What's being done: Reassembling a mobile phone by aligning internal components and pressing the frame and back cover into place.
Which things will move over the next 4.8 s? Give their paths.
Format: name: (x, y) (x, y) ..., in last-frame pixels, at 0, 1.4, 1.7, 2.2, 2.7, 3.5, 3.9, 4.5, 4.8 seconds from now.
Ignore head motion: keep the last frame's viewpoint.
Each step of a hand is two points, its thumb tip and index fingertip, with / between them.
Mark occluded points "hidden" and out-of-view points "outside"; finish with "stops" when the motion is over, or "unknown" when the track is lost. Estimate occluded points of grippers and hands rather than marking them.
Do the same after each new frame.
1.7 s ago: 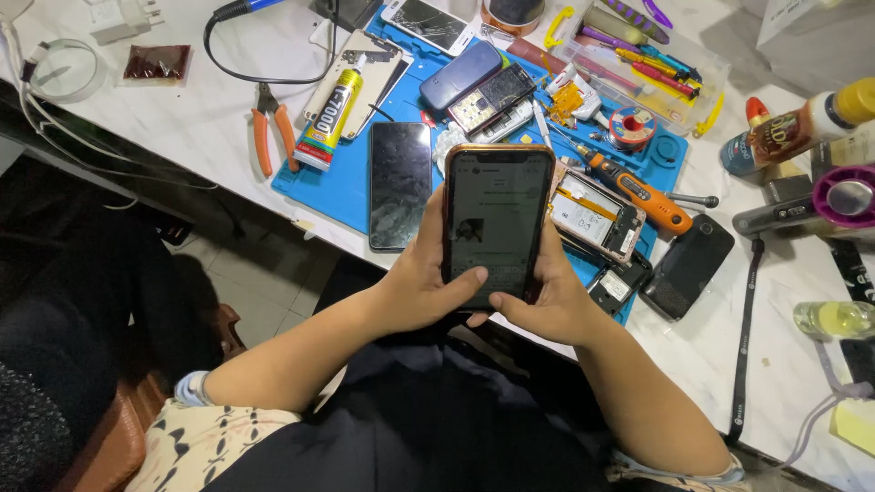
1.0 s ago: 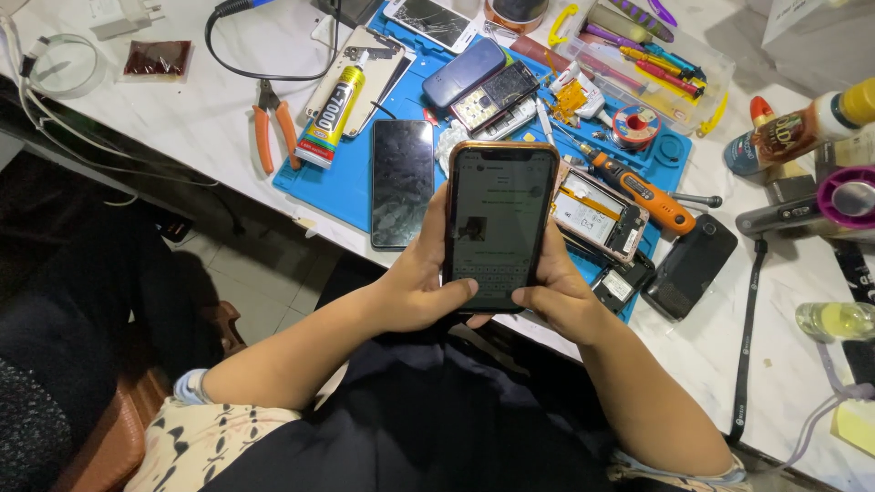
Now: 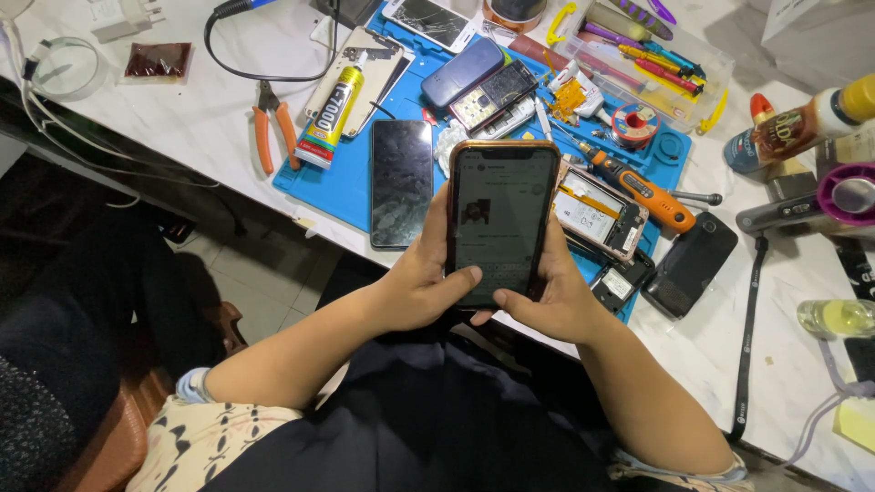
right hand: (490, 301)/(518, 191) (499, 295)/(522, 183) (513, 276)/(518, 182) (526, 267)/(517, 190) (491, 299)/(513, 194) (481, 303)/(508, 193) (504, 294)/(515, 187) (509, 292)/(520, 188) (505, 281)/(522, 185)

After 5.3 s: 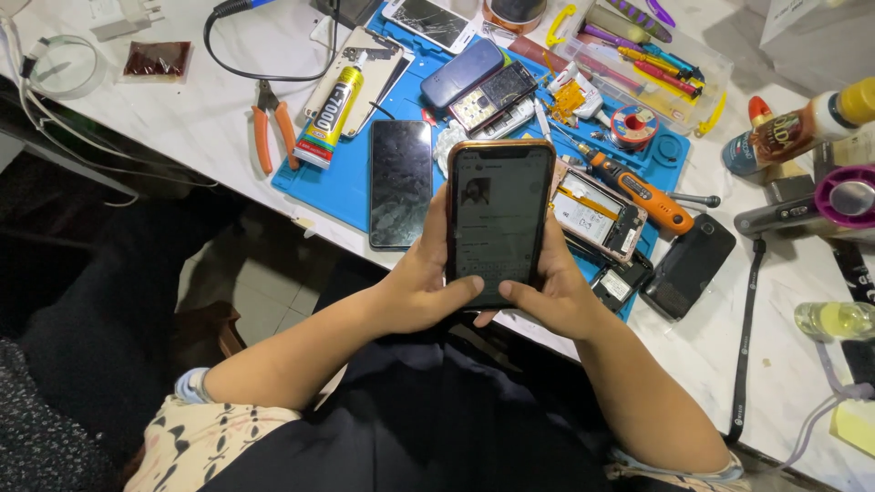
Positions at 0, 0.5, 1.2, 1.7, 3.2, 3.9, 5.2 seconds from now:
smartphone in orange-brown case: (496, 224) (498, 227) (499, 222) (500, 225) (498, 227) (501, 241) (771, 355)
left hand: (471, 281)/(458, 173) (465, 301)/(455, 180) (483, 266)/(456, 162) (466, 308)/(463, 178) (483, 280)/(459, 168) (463, 288)/(459, 182) outside
right hand: (499, 289)/(518, 191) (495, 297)/(517, 189) (516, 289)/(521, 191) (525, 287)/(522, 191) (483, 326)/(516, 194) (522, 278)/(581, 195) (806, 374)/(832, 364)

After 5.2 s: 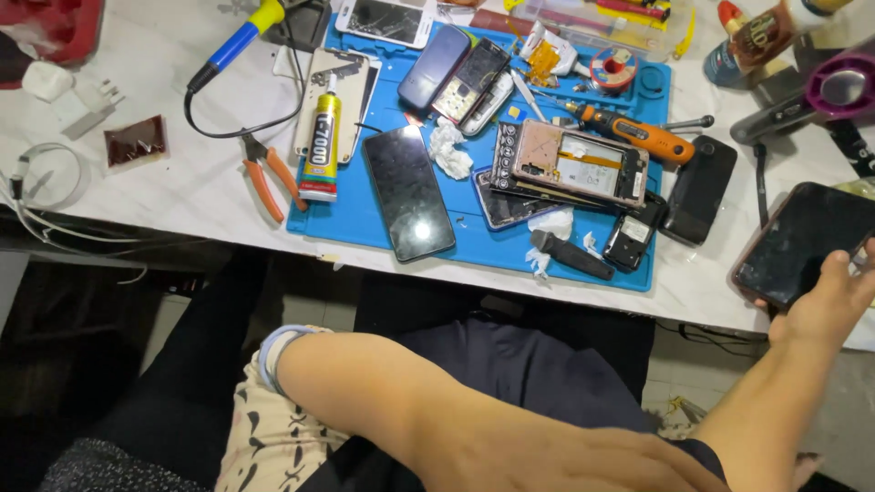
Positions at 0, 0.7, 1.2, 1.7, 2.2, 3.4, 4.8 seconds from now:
smartphone in orange-brown case: (803, 246) (780, 220) (765, 203) (779, 194) (725, 234) stops
left hand: outside (622, 445)/(651, 441) (411, 194)/(411, 175) (429, 208)/(423, 177) (421, 216)/(419, 191) (437, 258)/(425, 233) outside

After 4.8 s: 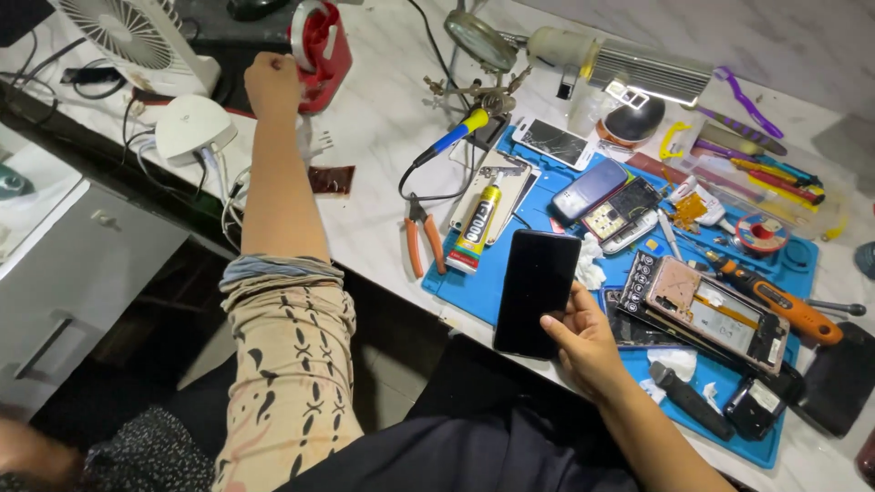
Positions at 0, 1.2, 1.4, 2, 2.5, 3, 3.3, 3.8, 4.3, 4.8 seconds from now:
black smartphone with blank screen: (536, 294) (542, 299) (540, 303) (536, 313) (540, 316) (539, 317) (541, 324) (543, 321) (544, 319) (540, 328)
left hand: (281, 57)/(285, 65) (284, 82)/(288, 89) (276, 77)/(283, 84) (517, 279)/(508, 278) (517, 279)/(503, 281) (517, 282)/(501, 282) (517, 292)/(506, 286) (509, 281)/(510, 282) (518, 287)/(507, 286) (514, 295)/(507, 287)
right hand: (543, 318)/(549, 278) (557, 307)/(575, 275) (555, 308)/(556, 283) (547, 322)/(551, 295) (547, 322)/(552, 295) (545, 326)/(550, 298) (547, 331)/(550, 301) (554, 325)/(554, 297) (551, 325)/(553, 297) (549, 333)/(547, 303)

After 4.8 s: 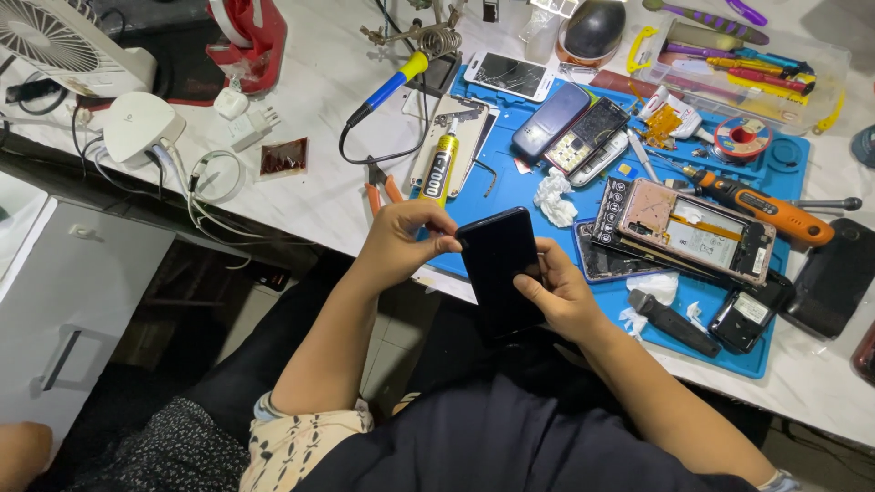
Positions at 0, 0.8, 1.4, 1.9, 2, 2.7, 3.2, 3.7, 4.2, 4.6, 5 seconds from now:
black smartphone with blank screen: (503, 273) (511, 286) (514, 259) (518, 253) (516, 254) (523, 246) (522, 247) (524, 243) (522, 246) (529, 248) (524, 261)
left hand: (468, 245)/(461, 237) (475, 256)/(476, 229) (483, 219)/(481, 222) (236, 77)/(232, 57) (216, 57)/(206, 39) (211, 44)/(225, 50) (223, 62)/(229, 69) (472, 257)/(470, 227) (494, 269)/(487, 210) (495, 273)/(498, 248) (507, 280)/(504, 260)
right hand: (516, 277)/(511, 247) (518, 283)/(509, 261) (524, 268)/(532, 242) (527, 261)/(530, 229) (526, 262)/(527, 230) (533, 252)/(535, 223) (531, 252)/(535, 224) (531, 248)/(538, 218) (529, 251)/(537, 222) (538, 251)/(542, 221) (534, 256)/(530, 225)

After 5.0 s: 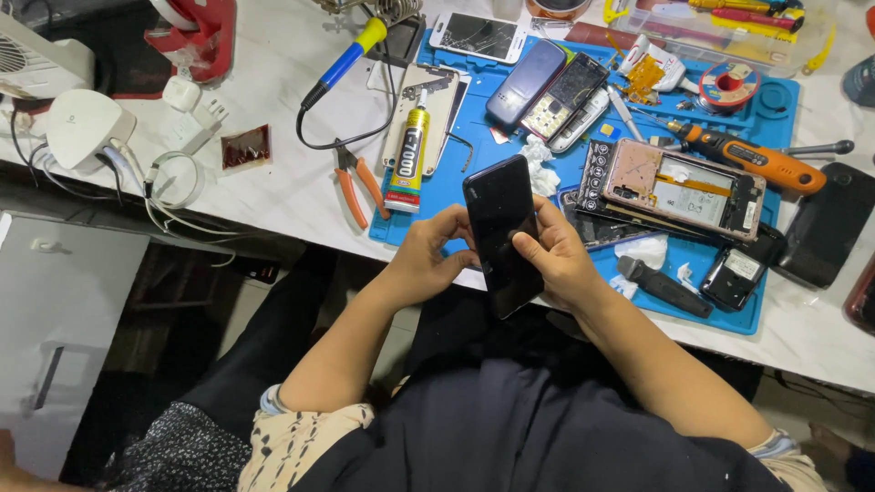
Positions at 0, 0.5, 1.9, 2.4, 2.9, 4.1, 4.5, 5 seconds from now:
black smartphone with blank screen: (506, 236) (507, 234) (495, 229) (483, 241) (501, 257) (482, 272) (461, 317) (434, 337)
left hand: (489, 258)/(485, 237) (337, 157)/(331, 159) (158, 55)/(161, 60) (426, 201)/(428, 215) (439, 235)/(451, 238) (456, 222)/(440, 234) (418, 319)/(417, 294) (403, 318)/(420, 306)
right hand: (516, 231)/(510, 198) (515, 229)/(508, 207) (502, 241)/(504, 194) (506, 259)/(515, 229) (532, 268)/(536, 239) (510, 278)/(506, 251) (496, 322)/(489, 303) (480, 333)/(472, 315)

